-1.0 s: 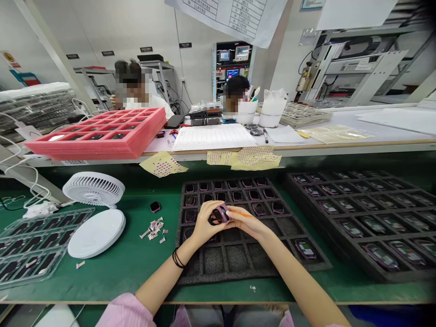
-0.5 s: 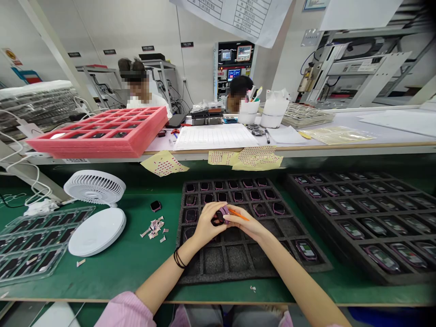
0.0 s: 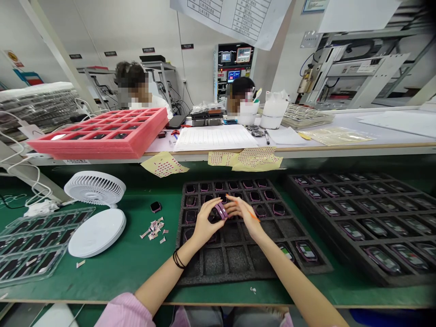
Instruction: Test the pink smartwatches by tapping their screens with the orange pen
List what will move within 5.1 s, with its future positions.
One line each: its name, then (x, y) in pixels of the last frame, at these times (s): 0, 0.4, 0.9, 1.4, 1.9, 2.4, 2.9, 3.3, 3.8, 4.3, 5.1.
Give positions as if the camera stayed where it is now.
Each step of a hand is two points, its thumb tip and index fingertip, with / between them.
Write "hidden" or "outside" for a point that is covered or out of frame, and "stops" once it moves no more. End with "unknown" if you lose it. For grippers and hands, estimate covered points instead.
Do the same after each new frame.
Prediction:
orange pen: (251, 213) (250, 213) (250, 214) (252, 215) (250, 214) (249, 215) (246, 210) (241, 210) (244, 209) (244, 209) (236, 213)
right hand: (236, 200)/(226, 199) (246, 201)/(234, 213) (245, 200)/(234, 215) (248, 200)/(236, 217) (247, 201)/(235, 216) (244, 202)/(232, 217) (231, 207)/(235, 212) (227, 209)/(236, 212) (228, 207)/(239, 210) (229, 206)/(240, 210) (226, 214)/(232, 217)

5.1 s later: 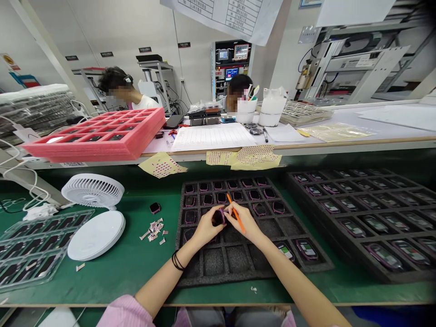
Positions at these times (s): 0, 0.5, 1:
orange pen: (236, 213) (239, 212) (244, 207)
right hand: (226, 214)/(231, 217) (226, 209)/(234, 213) (230, 204)/(238, 207)

